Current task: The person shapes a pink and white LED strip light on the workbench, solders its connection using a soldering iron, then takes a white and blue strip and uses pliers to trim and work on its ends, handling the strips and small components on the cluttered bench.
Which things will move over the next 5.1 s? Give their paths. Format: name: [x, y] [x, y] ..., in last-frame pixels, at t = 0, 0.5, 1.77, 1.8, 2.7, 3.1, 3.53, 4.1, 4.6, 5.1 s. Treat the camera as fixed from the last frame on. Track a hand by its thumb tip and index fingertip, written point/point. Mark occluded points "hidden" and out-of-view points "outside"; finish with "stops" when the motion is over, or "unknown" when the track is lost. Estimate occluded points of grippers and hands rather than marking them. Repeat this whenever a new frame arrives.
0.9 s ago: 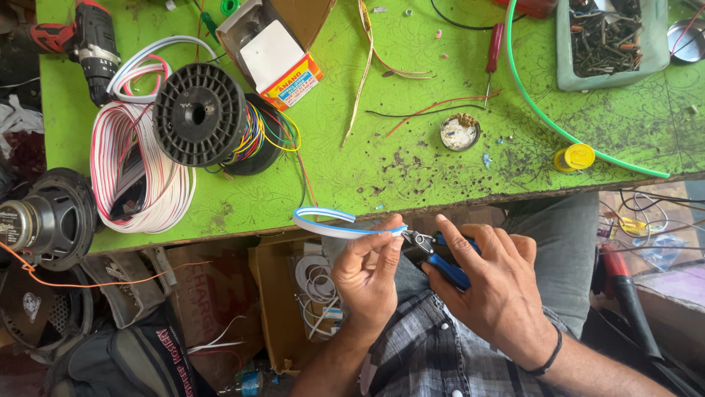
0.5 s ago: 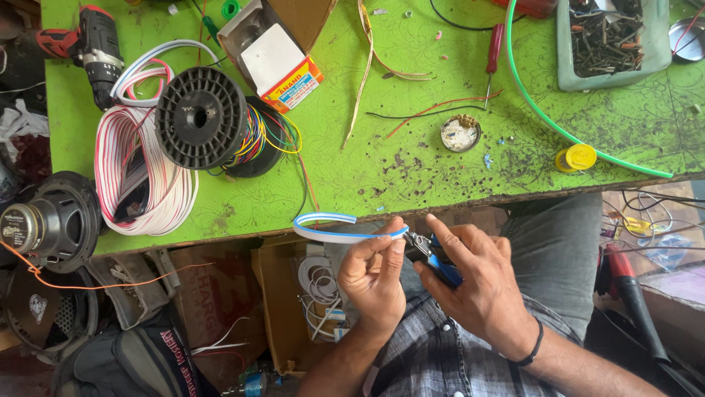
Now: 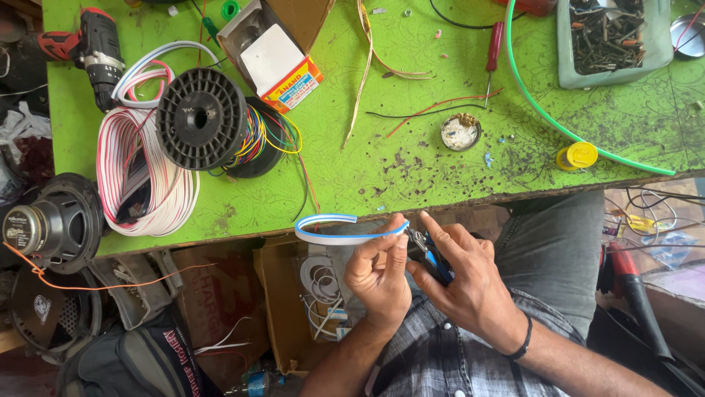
white and blue LED strip: [335, 239] [336, 238] [337, 230] [336, 230] [337, 228] [339, 217] [341, 215] [337, 222] [339, 220] [341, 215]
blue-handled pliers: [431, 255] [431, 252] [437, 250] [443, 250] [445, 242] [448, 239] [450, 246] stops
right hand: [412, 272]/[425, 214] [413, 266]/[427, 212] [423, 268]/[417, 239] [424, 269]/[419, 241] [438, 265]/[441, 206] [447, 260]/[445, 202] [450, 261]/[445, 210] [448, 263]/[449, 209] [445, 265]/[445, 208] [446, 265]/[442, 207]

